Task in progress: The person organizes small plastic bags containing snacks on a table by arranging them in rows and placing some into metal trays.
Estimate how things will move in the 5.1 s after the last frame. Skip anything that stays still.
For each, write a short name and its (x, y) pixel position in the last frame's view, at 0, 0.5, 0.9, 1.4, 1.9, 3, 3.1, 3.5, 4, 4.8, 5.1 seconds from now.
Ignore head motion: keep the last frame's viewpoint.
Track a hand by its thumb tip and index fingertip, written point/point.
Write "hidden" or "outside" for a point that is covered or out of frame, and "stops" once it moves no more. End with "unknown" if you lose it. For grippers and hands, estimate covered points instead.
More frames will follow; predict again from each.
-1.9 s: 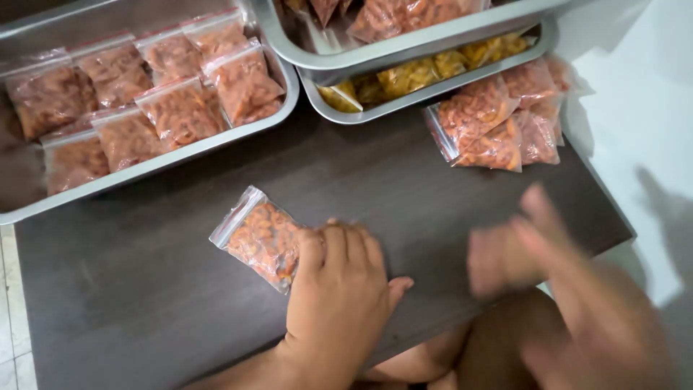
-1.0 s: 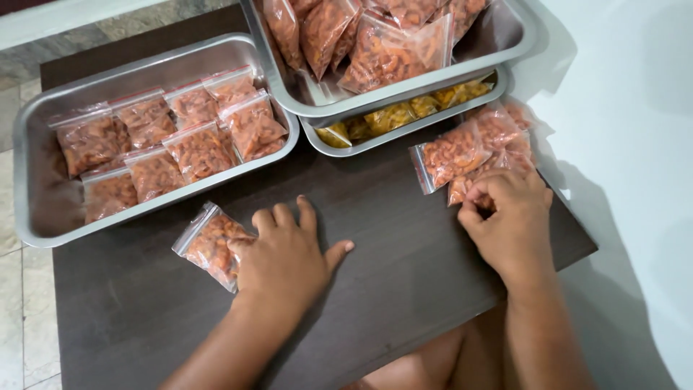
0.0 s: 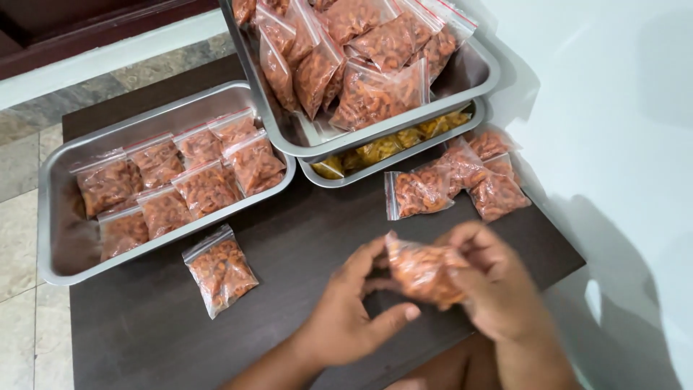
small zip bag of orange snacks: (426, 271) (382, 270) (382, 259) (400, 269) (395, 275) (389, 275) (381, 276) (394, 273) (385, 283) (397, 288) (393, 291)
left hand: (416, 311)/(393, 237) (387, 277)/(384, 263) (383, 268)/(383, 248) (389, 285)/(390, 255) (396, 301)/(396, 281) (387, 280)/(383, 262) (383, 278)/(381, 256) (388, 291)/(385, 243) (382, 278)/(381, 263) (389, 284)/(391, 264) (387, 282)/(389, 265)
right hand: (449, 269)/(452, 254) (409, 271)/(410, 269) (405, 281)/(401, 244) (402, 277)/(402, 254) (412, 274)/(410, 255) (406, 283)/(414, 266) (402, 284)/(402, 252) (403, 273)/(396, 260) (401, 291)/(393, 269) (403, 273)/(398, 261) (401, 280)/(396, 266)

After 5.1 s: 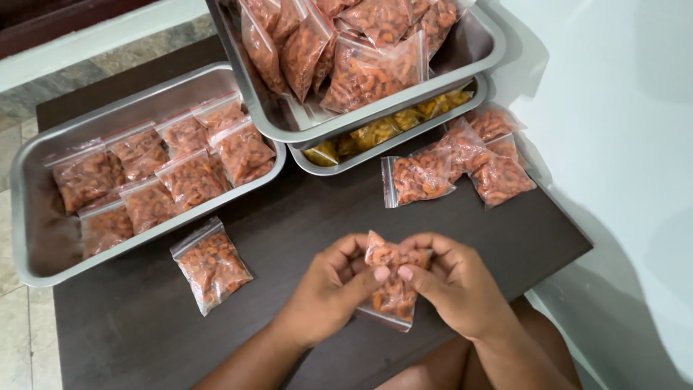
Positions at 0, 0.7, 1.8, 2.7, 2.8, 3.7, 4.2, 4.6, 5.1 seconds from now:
small zip bag of orange snacks: (393, 282) (395, 279) (400, 265) (398, 272) (408, 269) (403, 281) (391, 276) stops
left hand: (386, 273)/(388, 255) (394, 290)/(394, 259) (386, 274)/(384, 264) (386, 281)/(369, 216) (387, 280)/(375, 227) (384, 275)/(385, 255) (383, 262)/(384, 256) (381, 263)/(386, 259) (383, 260)/(390, 260)
right hand: (401, 270)/(396, 255) (406, 262)/(414, 254) (405, 264)/(398, 230) (404, 264)/(405, 258) (414, 258)/(421, 257) (411, 266)/(411, 252) (429, 254)/(412, 211) (429, 254)/(408, 216) (430, 245)/(397, 227)

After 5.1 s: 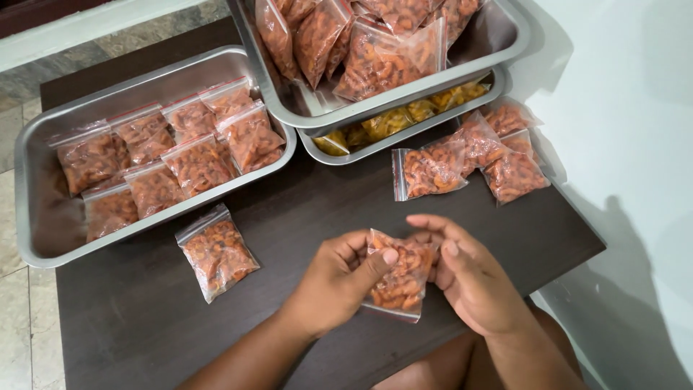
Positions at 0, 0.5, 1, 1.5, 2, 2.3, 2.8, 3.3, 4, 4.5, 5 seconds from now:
small zip bag of orange snacks: (398, 275) (398, 272) (405, 267) (411, 230) (411, 250) (409, 261) (407, 270) (402, 261) (408, 262) (408, 254) (420, 254)
left hand: (396, 256)/(401, 256) (400, 267)/(403, 250) (396, 264)/(400, 241) (368, 237)/(368, 203) (395, 256)/(394, 238) (400, 265)/(401, 251) (401, 268)/(403, 256) (386, 246)/(392, 259) (390, 249)/(401, 244) (404, 281)/(399, 268) (401, 278)/(391, 221)
right hand: (445, 242)/(409, 223) (418, 261)/(412, 249) (413, 273)/(412, 268) (439, 269)/(422, 262) (421, 255)/(414, 238) (428, 266)/(415, 215) (413, 269)/(408, 225) (408, 274)/(398, 253) (416, 265)/(407, 241) (434, 269)/(428, 210) (417, 264)/(427, 248)

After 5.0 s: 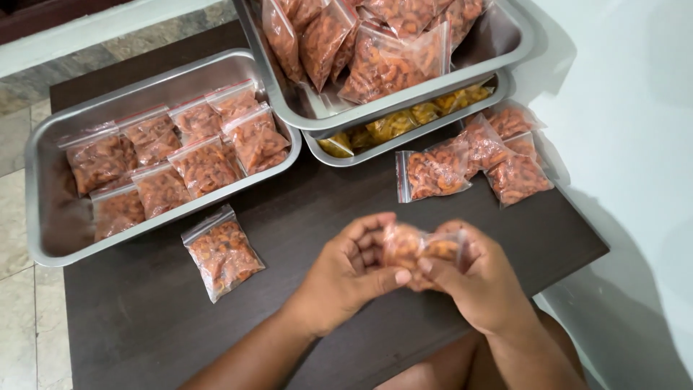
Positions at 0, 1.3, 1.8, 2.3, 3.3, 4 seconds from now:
small zip bag of orange snacks: (423, 256) (411, 278) (408, 292) (410, 280) (403, 255) (407, 257)
left hand: (405, 279)/(395, 222) (402, 264)/(406, 252) (408, 266)/(407, 250) (408, 275)/(403, 240) (394, 252)/(393, 231) (403, 263)/(409, 236)
right hand: (421, 265)/(430, 250) (425, 261)/(414, 224) (414, 269)/(410, 260) (417, 266)/(415, 252) (417, 258)/(413, 231) (423, 256)/(430, 205)

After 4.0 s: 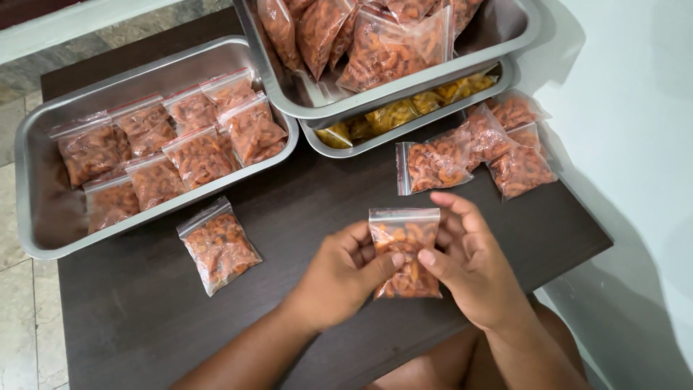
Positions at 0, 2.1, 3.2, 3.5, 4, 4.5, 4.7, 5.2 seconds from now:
small zip bag of orange snacks: (406, 252) (209, 249) stops
small zip bag of orange snacks: (432, 166) (432, 166) (406, 221) (385, 231) (397, 252) (390, 275) (378, 253) (362, 239)
right hand: (423, 251)/(430, 199) (292, 301)/(279, 231) (413, 243)/(418, 231) (413, 249)/(399, 227) (417, 245)/(402, 233) (403, 242)/(396, 239) (390, 242)/(400, 247) (372, 254)/(398, 254)

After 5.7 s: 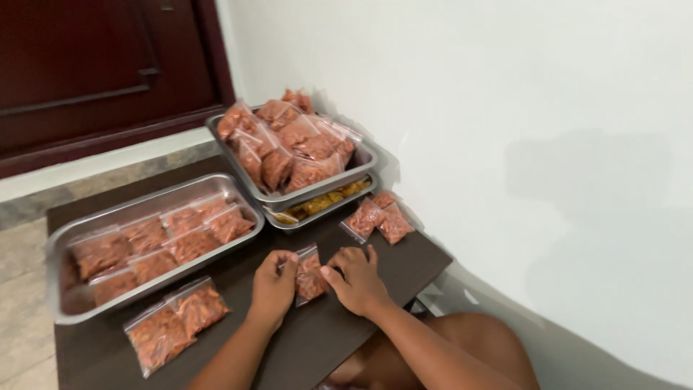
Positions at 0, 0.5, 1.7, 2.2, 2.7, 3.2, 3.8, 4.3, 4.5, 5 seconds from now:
small zip bag of orange snacks: (309, 275) (314, 272) (316, 275) (334, 250) (325, 264) (316, 261) (328, 263) (336, 264) (330, 261) (335, 272)
left hand: (294, 259)/(296, 262) (301, 257)/(305, 275) (308, 273)/(305, 267) (320, 279)/(311, 265) (319, 275)/(323, 263) (304, 266)/(312, 263) (333, 288)/(330, 273) (331, 279)/(323, 258) (330, 277)/(329, 267) (333, 278)/(333, 270)
right hand: (324, 266)/(334, 283) (330, 262)/(335, 276) (327, 284)/(334, 278) (344, 262)/(352, 267) (332, 276)/(329, 253) (336, 272)/(327, 268) (351, 261)/(353, 231) (346, 275)/(341, 259) (345, 269)/(343, 241) (346, 279)/(342, 260)

